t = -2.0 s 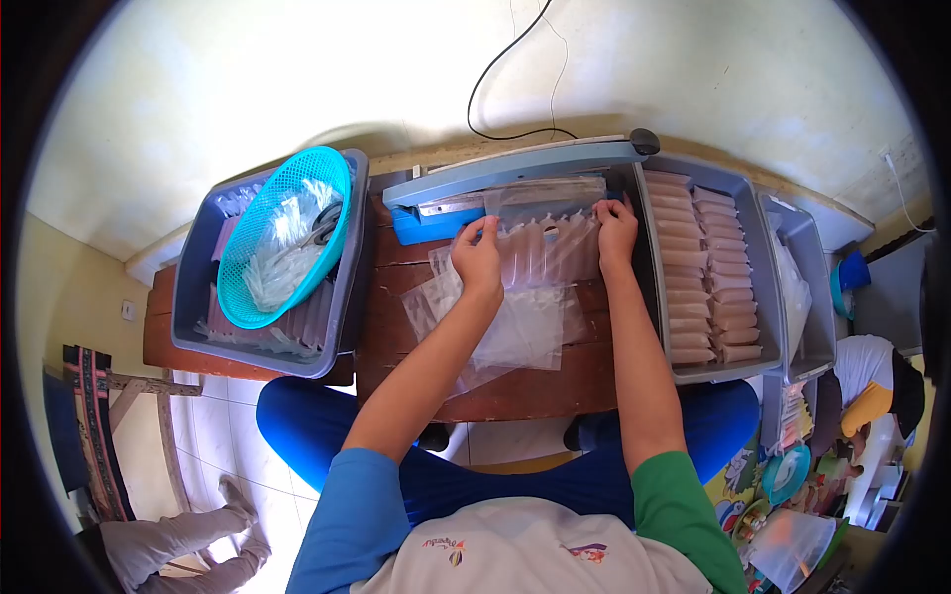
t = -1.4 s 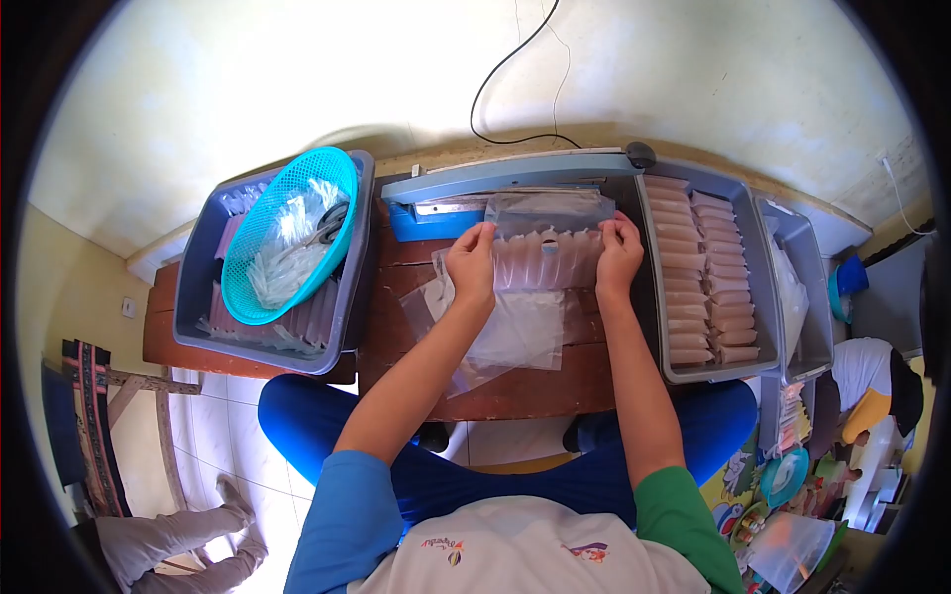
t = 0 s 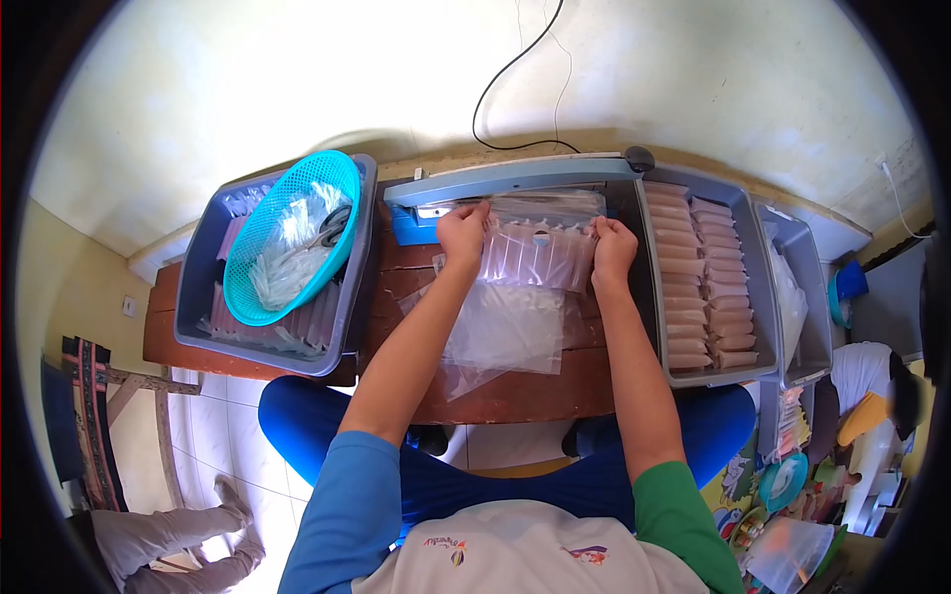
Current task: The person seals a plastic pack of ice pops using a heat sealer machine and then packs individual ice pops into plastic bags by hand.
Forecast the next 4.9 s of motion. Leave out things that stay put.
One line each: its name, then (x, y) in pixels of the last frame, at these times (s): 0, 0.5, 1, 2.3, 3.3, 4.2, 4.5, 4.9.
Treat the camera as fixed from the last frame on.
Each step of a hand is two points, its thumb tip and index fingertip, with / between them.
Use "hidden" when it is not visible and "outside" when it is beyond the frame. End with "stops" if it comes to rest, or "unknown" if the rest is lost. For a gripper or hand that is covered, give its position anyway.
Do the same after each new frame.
clear plastic pack of ice pops: (539, 249) (527, 239) (524, 237) (537, 239) (518, 243) stops
left hand: (488, 205)/(487, 208) (470, 198)/(465, 204) (466, 200)/(461, 206) (530, 221)/(527, 195) (480, 243)/(461, 234) (495, 248)/(488, 240) (495, 247)/(490, 244) (488, 233)/(490, 236)
right hand: (599, 215)/(590, 219) (583, 200)/(582, 205) (577, 192)/(580, 195) (558, 208)/(560, 196) (556, 205)/(560, 191) (559, 257)/(572, 242) (554, 264)/(562, 245) (554, 257)/(559, 244)

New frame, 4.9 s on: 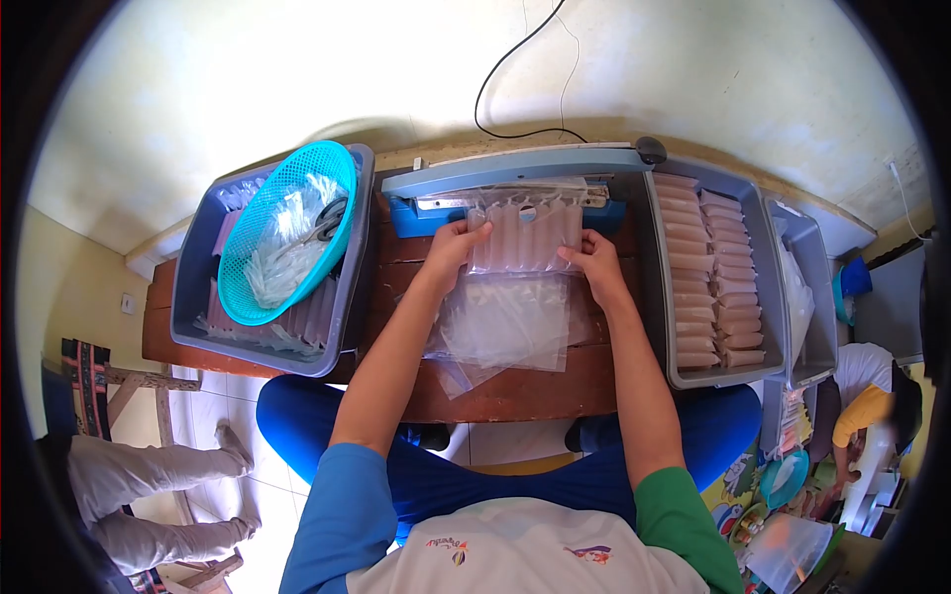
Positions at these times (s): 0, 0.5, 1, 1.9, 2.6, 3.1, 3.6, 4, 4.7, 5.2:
left hand: (491, 226)/(494, 228) (460, 213)/(488, 227) (453, 221)/(482, 230) (469, 252)/(480, 233) (460, 242)/(501, 214) (491, 236)/(521, 220) stops
right hand: (559, 251)/(565, 237) (571, 238)/(572, 230) (564, 244)/(568, 231) (563, 242)/(568, 231) (562, 240)/(569, 230) (563, 238)/(569, 229) (563, 240)/(570, 231) (576, 233)/(577, 228) (615, 196)/(621, 172) (524, 209)/(530, 186)

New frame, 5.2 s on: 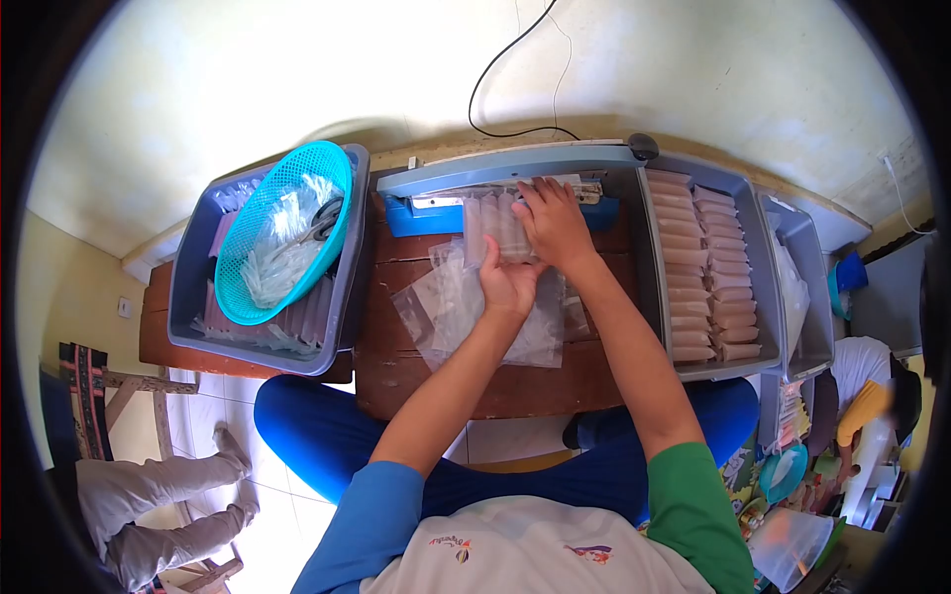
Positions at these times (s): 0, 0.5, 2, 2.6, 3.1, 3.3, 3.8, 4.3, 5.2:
right hand: (518, 206)/(524, 184) (535, 202)/(541, 186) (622, 201)/(633, 164) stops

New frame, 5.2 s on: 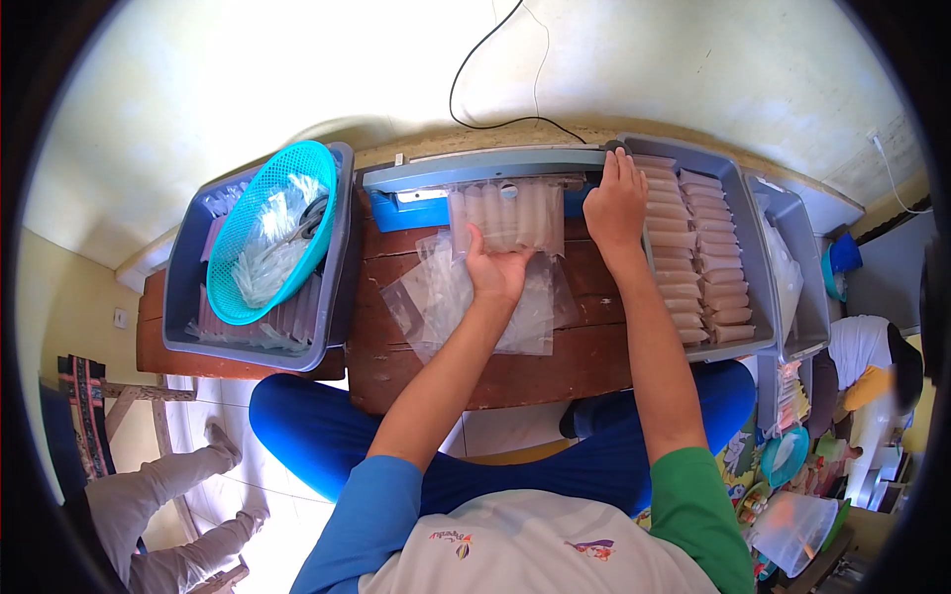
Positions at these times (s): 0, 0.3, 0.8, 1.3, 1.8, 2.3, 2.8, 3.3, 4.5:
clear plastic pack of ice pops: (505, 215) (505, 215) (506, 216) (506, 216) (507, 216) (507, 215) (506, 213) (513, 224) (512, 247)

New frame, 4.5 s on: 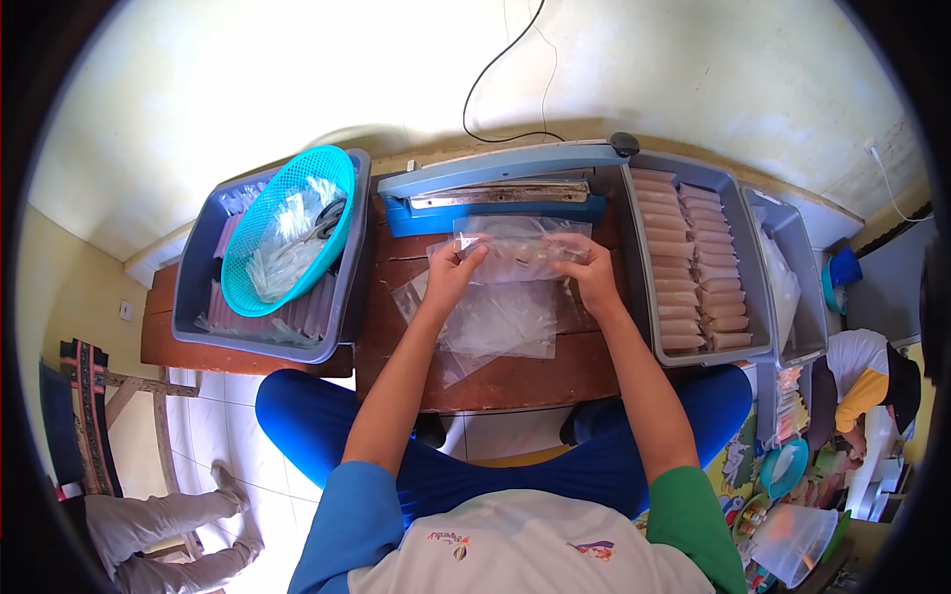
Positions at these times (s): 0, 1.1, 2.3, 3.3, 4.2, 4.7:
clear plastic pack of ice pops: (519, 252) (519, 255) (539, 272) (581, 260) (578, 268) (578, 268)
left hand: (486, 252)/(488, 239) (486, 260)/(483, 238) (505, 259)/(506, 244) (554, 267)/(550, 247) (486, 279)/(484, 256) (501, 305)/(501, 277)
right hand: (555, 266)/(549, 240) (555, 261)/(560, 233) (558, 276)/(560, 261) (603, 280)/(619, 258) (555, 316)/(560, 292) (581, 292)/(575, 269)

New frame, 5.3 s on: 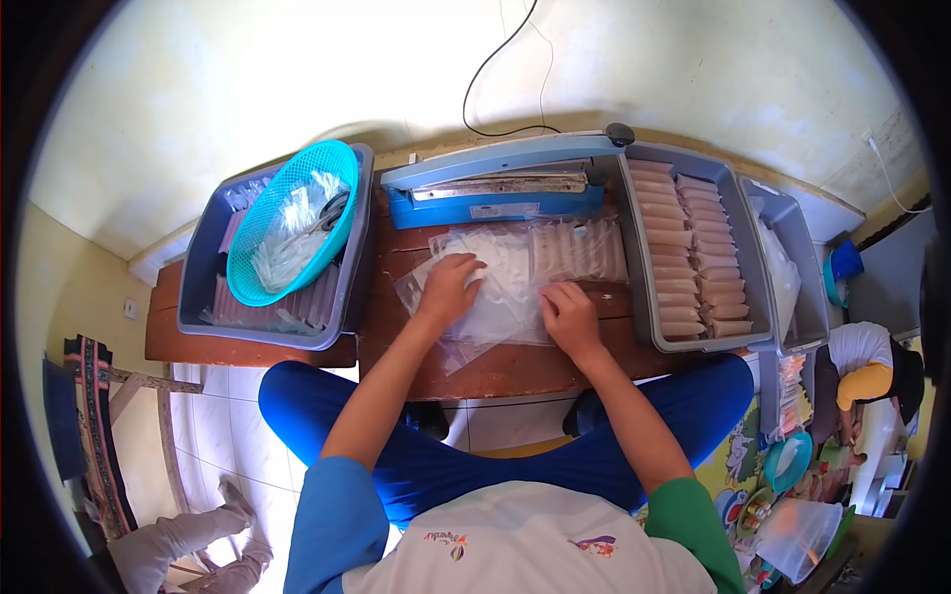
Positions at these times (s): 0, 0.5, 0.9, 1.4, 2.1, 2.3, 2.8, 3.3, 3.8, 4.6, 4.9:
empty clear plastic bag: (477, 303) (472, 302) (464, 258) (475, 286) (475, 282) (479, 288) (481, 278) stops
left hand: (479, 285)/(481, 261) (439, 287)/(430, 265) (434, 268)/(435, 270) (438, 291)/(435, 296) (436, 286)/(422, 288) (443, 292)/(425, 269) (472, 309)/(468, 275) (477, 295)/(468, 264) (593, 276)/(591, 259) (651, 236)/(657, 224) (646, 238)/(649, 228)
right hand: (545, 302)/(543, 285) (515, 294)/(521, 288) (512, 228)/(515, 215) (511, 240)/(511, 221) (514, 227)/(515, 214) (516, 254)/(517, 238) (506, 284)/(505, 263) (510, 276)/(508, 253) (623, 280)/(625, 262) (694, 242)/(700, 225) (687, 246)/(693, 228)

